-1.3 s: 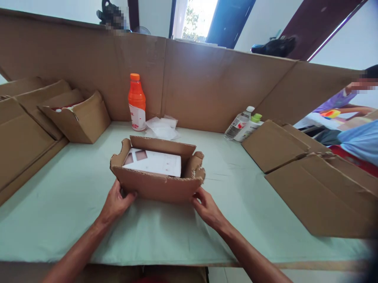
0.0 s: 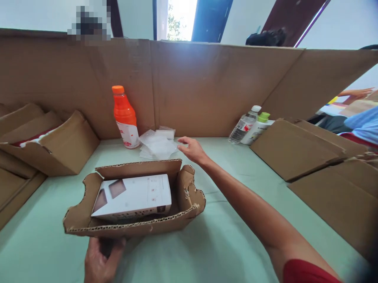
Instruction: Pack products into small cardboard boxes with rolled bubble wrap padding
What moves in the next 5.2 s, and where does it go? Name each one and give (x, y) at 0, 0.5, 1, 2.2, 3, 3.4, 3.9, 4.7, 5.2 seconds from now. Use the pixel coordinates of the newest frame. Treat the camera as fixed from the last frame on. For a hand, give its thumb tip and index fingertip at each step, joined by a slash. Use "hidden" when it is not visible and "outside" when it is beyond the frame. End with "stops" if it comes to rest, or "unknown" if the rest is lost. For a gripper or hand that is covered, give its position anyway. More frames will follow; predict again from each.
cardboard box with white carton: (135, 200) (133, 200) (127, 201) (124, 200) (132, 200) (132, 202) (137, 200) (119, 189) (115, 189)
long bubble wrap strip: hidden hidden hidden (183, 173) (217, 160) (208, 252) stops
bubble wrap sheet: (161, 145) (163, 146) (207, 199) (219, 177) (219, 177) (219, 177) (219, 177) (219, 177) (191, 153)
left hand: (121, 233)/(111, 223) (120, 232)/(109, 223) (120, 231)/(109, 226) (120, 234)/(105, 226) (120, 235)/(109, 223) (117, 238)/(106, 230) (114, 235)/(107, 226) (107, 228)/(86, 211) (108, 228)/(85, 212)
right hand: (178, 146)/(176, 142) (179, 144)/(181, 146) (220, 189)/(218, 183) (203, 192)/(199, 175) (248, 183)/(246, 158) outside (193, 232)/(186, 203) (220, 188)/(214, 182) (194, 163)/(189, 158)

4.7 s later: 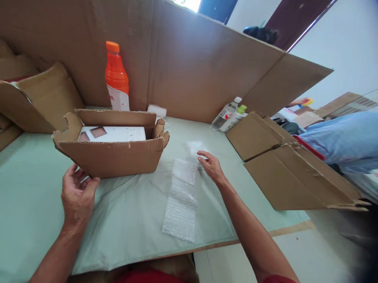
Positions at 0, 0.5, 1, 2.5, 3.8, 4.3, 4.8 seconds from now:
long bubble wrap strip: (181, 199) (181, 199) (181, 199) (174, 207) (172, 191) (171, 189) (170, 194)
bubble wrap sheet: (196, 149) (179, 130) (180, 135) stops
left hand: (101, 176)/(79, 162) (101, 177)/(78, 163) (122, 202)/(118, 186) (157, 228)/(166, 220) (159, 213)/(162, 197) (159, 216)/(163, 201) (160, 222)/(164, 205)
right hand: (198, 158)/(195, 154) (180, 139)/(177, 135) (197, 184)/(190, 176) (200, 207)/(191, 198) (189, 224)/(188, 211) (181, 228)/(173, 222) (188, 225)/(183, 215)

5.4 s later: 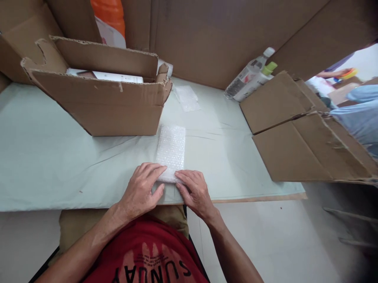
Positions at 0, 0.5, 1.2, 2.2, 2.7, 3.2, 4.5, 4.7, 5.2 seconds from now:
cardboard box with white carton: (103, 93) (103, 93) (103, 93) (103, 93) (103, 93) (103, 93) (120, 95) (135, 88) (26, 100)
long bubble wrap strip: (171, 156) (173, 161) (172, 166) (170, 179) (168, 182) (170, 79) (154, 85) (163, 71) (59, 66)
left hand: (161, 181)/(167, 168) (160, 174)/(165, 161) (160, 173)/(163, 160) (158, 177)/(163, 158) (156, 179)/(162, 172) (78, 105)/(56, 53) (91, 121)/(73, 98) (111, 113)/(96, 90) (24, 148)/outside
right hand: (179, 183)/(174, 176) (183, 183)/(182, 174) (182, 183)/(182, 171) (175, 185)/(179, 179) (177, 183)/(178, 168) (191, 72)/(195, 55) (155, 118)/(160, 101) (162, 108)/(167, 99) (91, 109)/(90, 91)

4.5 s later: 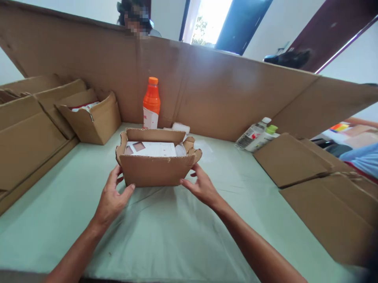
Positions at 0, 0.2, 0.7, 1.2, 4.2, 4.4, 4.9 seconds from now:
cardboard box with white carton: (156, 160) (167, 154) (105, 164) (66, 152) stops
cardboard box with purple-edged tissue packs: (337, 216) (337, 216) hidden hidden (320, 231) (248, 217) (194, 210)
long bubble wrap strip: (180, 150) (187, 142) (121, 142) (69, 122) hidden hidden hidden
left hand: (131, 179)/(121, 160) (147, 172)/(137, 154) (79, 205)/(56, 191) (61, 189)/(29, 181) (185, 256)/(189, 229) (172, 238)/(171, 206) (153, 240)/(148, 214)
right hand: (181, 177)/(184, 161) (186, 167)/(189, 159) (131, 167)/(132, 153) (97, 161)/(100, 148) (338, 237)/(337, 237) (291, 245)/(281, 244) (270, 230)/(260, 219)

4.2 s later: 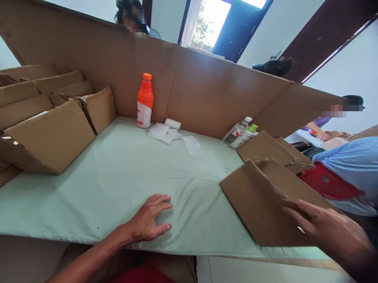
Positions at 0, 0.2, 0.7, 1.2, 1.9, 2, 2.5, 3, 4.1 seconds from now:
cardboard box with purple-edged tissue packs: (275, 204) (219, 191) (178, 189) (164, 169) (155, 157) (155, 157) (159, 156) (171, 153) (171, 153)
bubble wrap sheet: (191, 145) (191, 145) (191, 145) (191, 145) (193, 139) (192, 137) (217, 148) (236, 203) (160, 202)
left hand: (167, 227)/(173, 207) (157, 212)/(158, 187) (140, 213)/(137, 194) (146, 185)/(138, 180) (146, 171)/(139, 169) (146, 172)/(139, 170) (147, 170)/(139, 164) (198, 211)/(203, 176) (135, 171)/(128, 156)
right hand: (283, 205)/(285, 208) (244, 206)/(238, 207) (235, 201)/(229, 194) (193, 196)/(190, 187) (196, 151)/(191, 145) (193, 147)/(189, 146) (231, 153)/(228, 153) (252, 201)/(242, 202) (187, 181)/(188, 172)

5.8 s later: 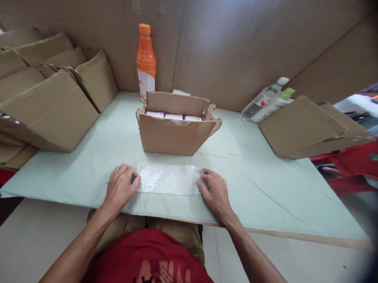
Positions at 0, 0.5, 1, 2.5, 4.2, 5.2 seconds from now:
cardboard box with purple-edged tissue packs: (176, 127) (176, 127) (176, 127) (176, 127) (176, 127) (139, 124)
bubble wrap sheet: (169, 179) (172, 181) (171, 183) (180, 104) (183, 109) (135, 114)
left hand: (137, 176)/(135, 179) (142, 177)/(140, 170) (146, 183)/(148, 184) (149, 104)/(141, 107) (160, 95)/(165, 97) (119, 152)/(107, 136)
right hand: (199, 181)/(199, 180) (201, 184)/(202, 171) (196, 190)/(191, 183) unknown

